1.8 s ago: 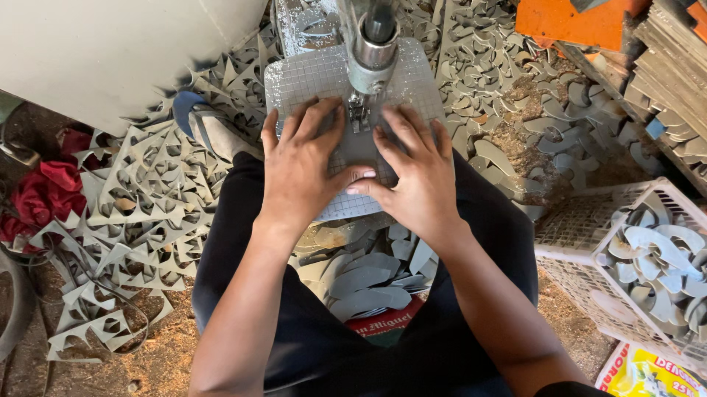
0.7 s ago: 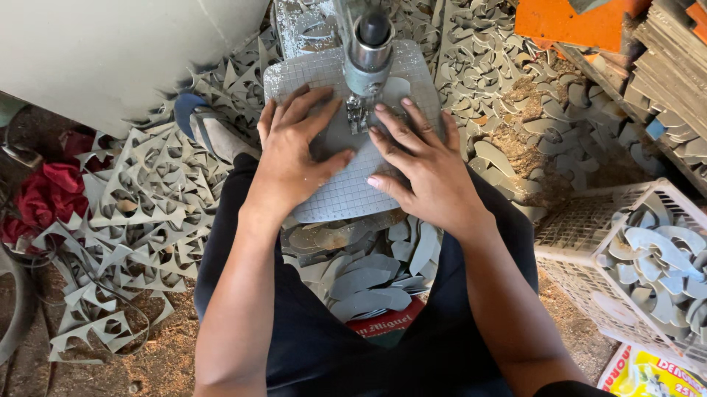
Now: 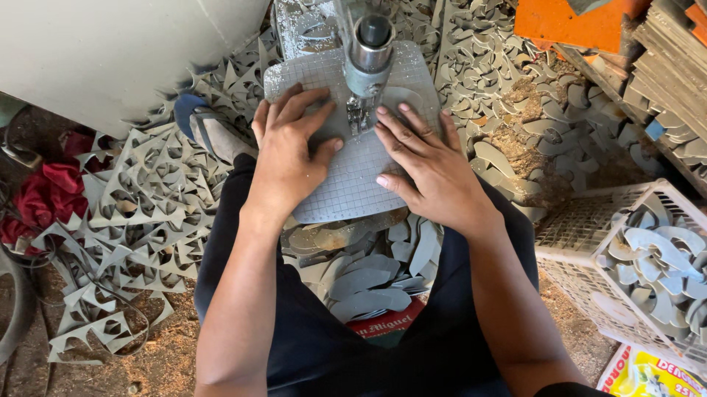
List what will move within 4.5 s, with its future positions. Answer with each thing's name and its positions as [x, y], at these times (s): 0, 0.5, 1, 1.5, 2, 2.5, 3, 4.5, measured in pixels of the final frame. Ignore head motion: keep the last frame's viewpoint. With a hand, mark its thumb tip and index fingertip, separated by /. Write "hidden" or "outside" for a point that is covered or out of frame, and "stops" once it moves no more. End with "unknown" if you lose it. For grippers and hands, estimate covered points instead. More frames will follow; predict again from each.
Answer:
curved gray sheet piece: [331, 121] [318, 112] [308, 93] [299, 73] [347, 181] [570, 131] hidden hidden
small gray sheet offcut: hidden [401, 106] [400, 119] [491, 35] hidden hidden hidden hidden
left hand: [336, 149]/[332, 107] [335, 137]/[323, 108] [335, 109]/[319, 84] [291, 107]/[264, 103] [303, 198]/[298, 185] [313, 136]/[303, 135] [322, 123]/[312, 129] [339, 185]/[334, 158]
right hand: [377, 180]/[379, 128] [380, 181]/[380, 133] [374, 172]/[378, 121] [478, 86]/[509, 39] [432, 173]/[420, 150] [571, 159]/[578, 160] [375, 264]/[372, 262] [410, 175]/[411, 152]

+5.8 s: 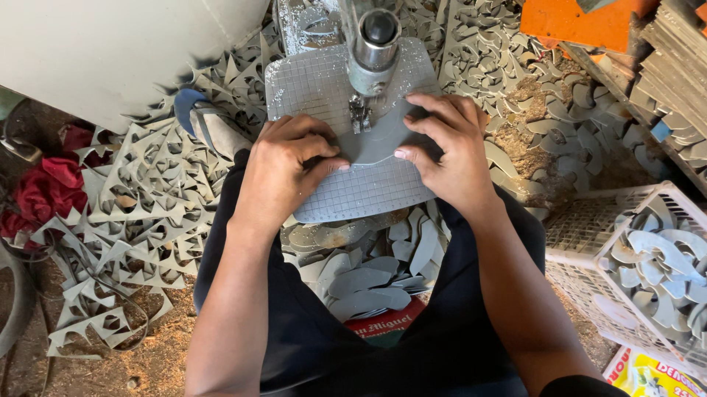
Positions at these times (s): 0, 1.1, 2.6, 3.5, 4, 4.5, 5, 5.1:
left hand: [345, 167]/[333, 155] [335, 154]/[326, 137] [356, 148]/[311, 94] [351, 145]/[332, 76] [346, 136]/[340, 73] [345, 124]/[336, 73] [349, 157]/[336, 109] [347, 156]/[336, 107]
right hand: [397, 151]/[410, 129] [389, 154]/[410, 136] [369, 158]/[410, 129] [381, 180]/[405, 145] [370, 176]/[399, 146] [356, 176]/[389, 153] [351, 173]/[388, 140] [347, 172]/[390, 121]

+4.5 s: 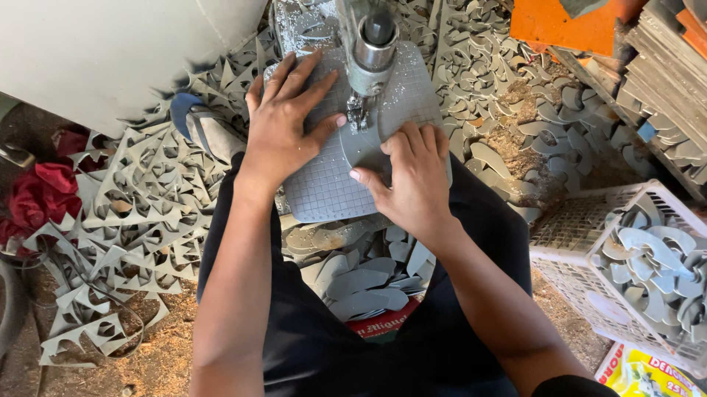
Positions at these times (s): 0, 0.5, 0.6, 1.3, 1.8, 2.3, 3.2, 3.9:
curved gray sheet piece: [360, 141] [363, 147] [361, 145] [357, 142] [354, 136] [350, 135] [345, 131] [342, 122]
left hand: [344, 124]/[335, 76] [348, 156]/[335, 111] [346, 156]/[335, 108] [339, 144]/[340, 102] [339, 138]/[343, 101] [336, 135]/[335, 99] [348, 153]/[341, 106] [348, 142]/[343, 107]
right hand: [355, 175]/[386, 152] [350, 172]/[386, 140] [346, 171]/[387, 122] [336, 160]/[386, 101] [335, 151]/[386, 101] [350, 176]/[395, 84] [359, 172]/[383, 107] [357, 162]/[381, 102]

